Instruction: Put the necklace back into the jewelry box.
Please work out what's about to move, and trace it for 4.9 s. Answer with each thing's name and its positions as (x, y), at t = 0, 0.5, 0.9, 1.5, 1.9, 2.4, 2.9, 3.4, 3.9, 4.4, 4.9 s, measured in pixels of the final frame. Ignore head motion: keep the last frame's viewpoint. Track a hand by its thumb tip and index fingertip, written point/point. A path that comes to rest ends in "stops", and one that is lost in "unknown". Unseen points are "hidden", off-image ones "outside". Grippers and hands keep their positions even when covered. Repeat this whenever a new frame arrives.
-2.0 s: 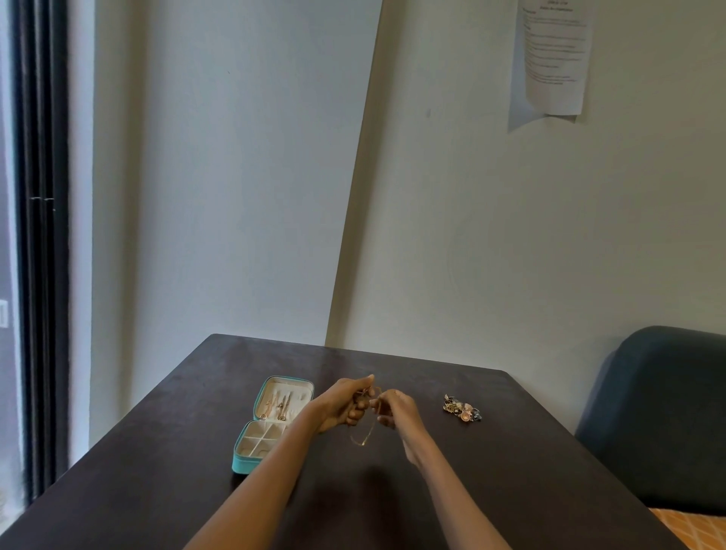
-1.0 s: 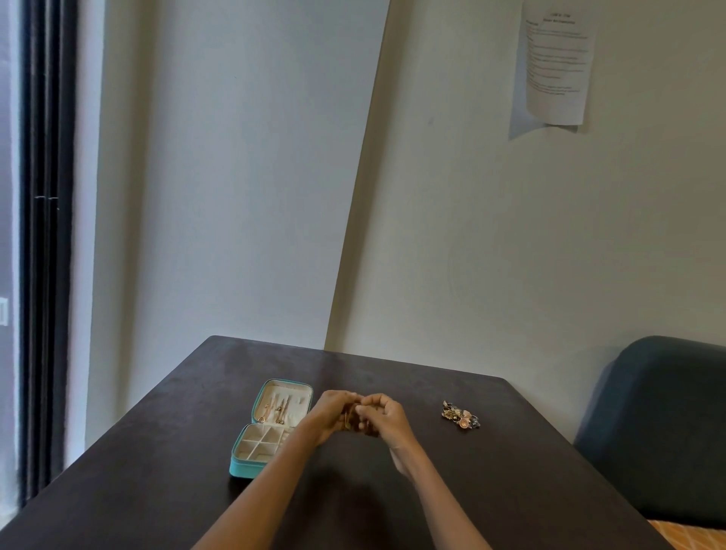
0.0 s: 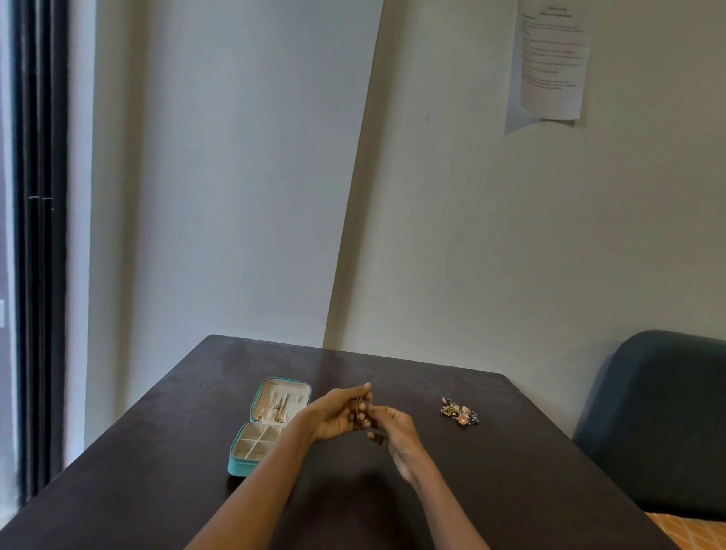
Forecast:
gold chain necklace: (365, 413) (385, 392) (390, 393) (372, 393) (371, 375) (347, 371) (290, 399) (298, 408) (297, 403) stops
left hand: (372, 388)/(373, 401) (390, 390)/(390, 393) (383, 394)/(385, 387) (373, 382)/(381, 381) (372, 388)/(377, 392) (318, 356)/(319, 353) (271, 390)/(255, 383) (270, 391)/(264, 388) (269, 390)/(264, 385) stops
right hand: (367, 407)/(361, 413) (388, 386)/(384, 389) (393, 379)/(398, 372) (375, 372)/(378, 365) (375, 362)/(381, 354) (351, 356)/(354, 352) (297, 387)/(299, 383) (304, 391)/(300, 390) (299, 384)/(293, 383) (294, 390)/(298, 390) (299, 405)/(301, 399)

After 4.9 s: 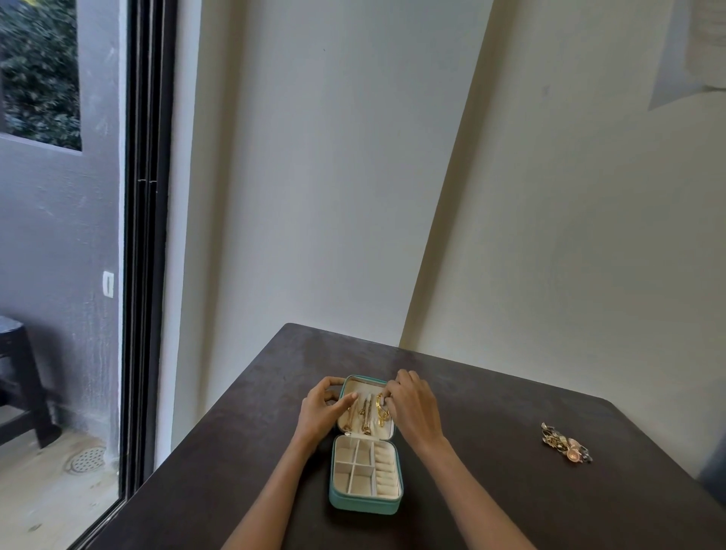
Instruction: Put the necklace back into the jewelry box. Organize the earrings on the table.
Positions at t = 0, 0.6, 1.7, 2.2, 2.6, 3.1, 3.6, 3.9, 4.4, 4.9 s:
left hand: (355, 395)/(348, 384) (355, 393)/(349, 380) (355, 393)/(349, 382) (354, 392)/(349, 383) (349, 388)/(347, 384) (324, 388)/(336, 394) (336, 368)/(342, 379) (444, 397)/(447, 395) (550, 457)/(550, 442) (560, 443)/(564, 433)
right hand: (385, 414)/(389, 409) (391, 444)/(379, 425) (387, 443)/(380, 430) (384, 443)/(380, 432) (395, 433)/(386, 420) (390, 433)/(380, 420) (404, 419)/(394, 413) (451, 423)/(440, 419) (589, 475)/(588, 462) (579, 449)/(577, 448)

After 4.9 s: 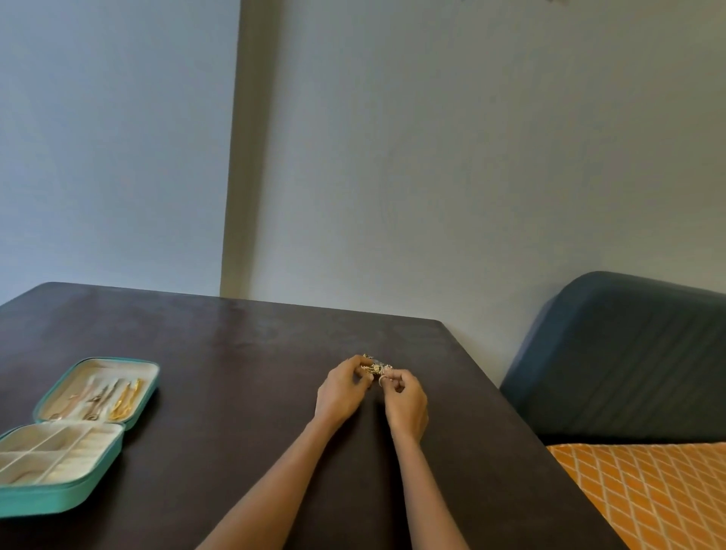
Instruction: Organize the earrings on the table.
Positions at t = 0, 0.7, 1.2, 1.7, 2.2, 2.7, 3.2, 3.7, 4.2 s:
rose-gold earring: (375, 382) (364, 380) (364, 378) (362, 376) (328, 368) (344, 391) (338, 405) (352, 384) (361, 398)
rose-gold earring: (388, 370) (388, 370) (388, 370) (385, 363) (370, 362) (366, 373) (379, 375) (373, 380) (384, 390)
left hand: (368, 375)/(374, 364) (365, 374)/(371, 363) (363, 373)/(364, 367) (360, 369)/(359, 363) (326, 362)/(327, 357) (342, 393)/(344, 389) (338, 389)/(352, 389) (358, 388)/(365, 380) (364, 401)/(366, 400)
right hand: (387, 377)/(385, 376) (376, 392)/(362, 380) (402, 369)/(397, 363) (384, 361)/(382, 364) (380, 353)/(372, 354) (373, 368)/(361, 365) (385, 362)/(371, 361) (375, 372)/(364, 365) (388, 377)/(368, 370)

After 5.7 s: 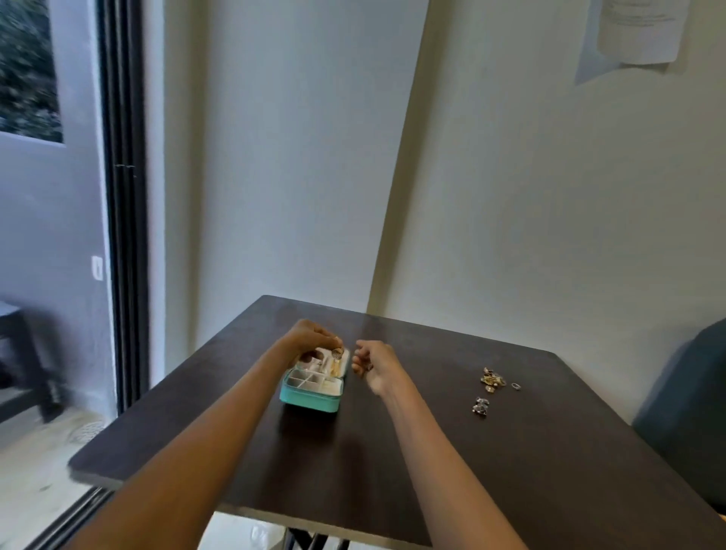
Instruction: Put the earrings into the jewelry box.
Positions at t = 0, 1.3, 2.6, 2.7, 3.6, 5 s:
rose-gold earring: (358, 365) (311, 399) (308, 402) stops
left hand: (336, 350)/(334, 351) (301, 383)/(294, 392) (291, 397)/(298, 392) (291, 397)/(297, 391) (295, 393)/(297, 388) (473, 395)/(483, 386)
right hand: (360, 357)/(354, 350) (314, 395)/(323, 382) (322, 390)/(303, 394) (319, 391)/(301, 397) (322, 396)/(306, 400) (490, 397)/(486, 394)

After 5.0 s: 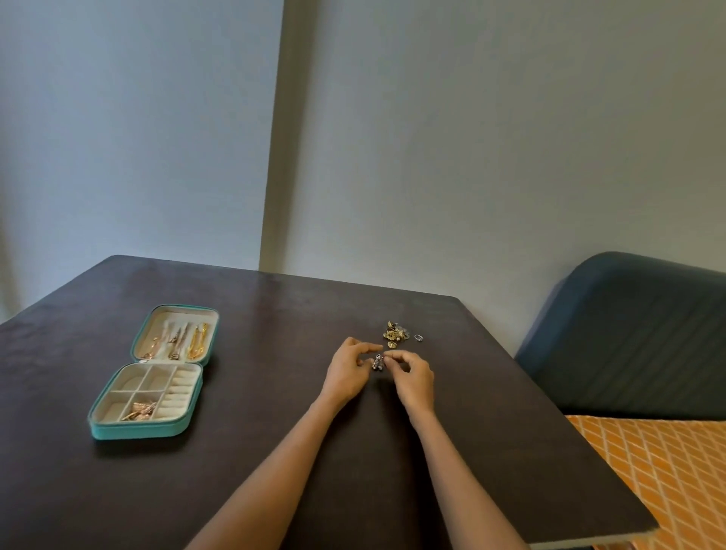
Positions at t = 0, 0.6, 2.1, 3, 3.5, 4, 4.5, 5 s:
silver dangling earring: (375, 363) (375, 361) (357, 340) (344, 327) (336, 316) (326, 318) (314, 326) (332, 302)
silver dangling earring: (381, 363) (382, 367) (379, 364) (374, 367) (378, 344) (364, 325) (353, 315) (334, 332)
left hand: (369, 357)/(381, 345) (383, 347)/(388, 335) (367, 324)/(370, 318) (350, 309)/(353, 308) (340, 313)/(344, 303) (334, 299)/(336, 297) (342, 303)/(345, 301) (335, 289)/(338, 292)
right hand: (388, 357)/(383, 354) (388, 339)/(385, 334) (383, 357)/(382, 357) (374, 362)/(375, 361) (381, 330)/(376, 332) (355, 301)/(352, 311) (344, 296)/(341, 295) (337, 318)/(335, 310)

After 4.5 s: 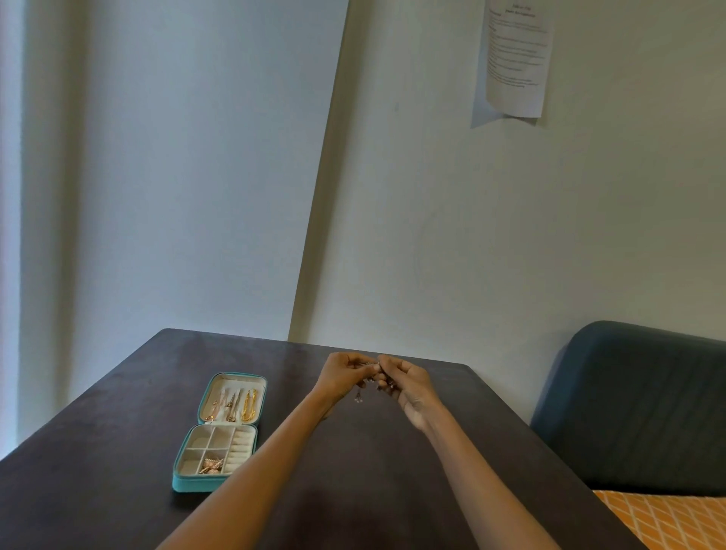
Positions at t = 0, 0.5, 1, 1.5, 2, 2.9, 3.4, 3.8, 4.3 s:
silver dangling earring: (360, 388) (372, 368) (361, 384) (357, 369) (359, 373) (370, 372) (368, 364) (360, 376) (353, 373)
silver dangling earring: (383, 380) (367, 395) (370, 380) (392, 375) (377, 385) (378, 375) (391, 376) (380, 371) (369, 371)
left hand: (377, 369)/(378, 367) (370, 357)/(371, 360) (372, 357)/(369, 359) (358, 346)/(359, 350) (363, 345)/(365, 347) (370, 354)/(374, 359) (372, 350)/(374, 352) (367, 369)/(365, 356) (359, 353)/(361, 348)
right hand: (378, 363)/(375, 363) (371, 382)/(369, 375) (376, 364)/(373, 363) (388, 360)/(383, 354) (362, 361)/(358, 357) (373, 358)/(368, 360) (378, 352)/(375, 356) (373, 352)/(372, 357) (368, 352)/(361, 355)

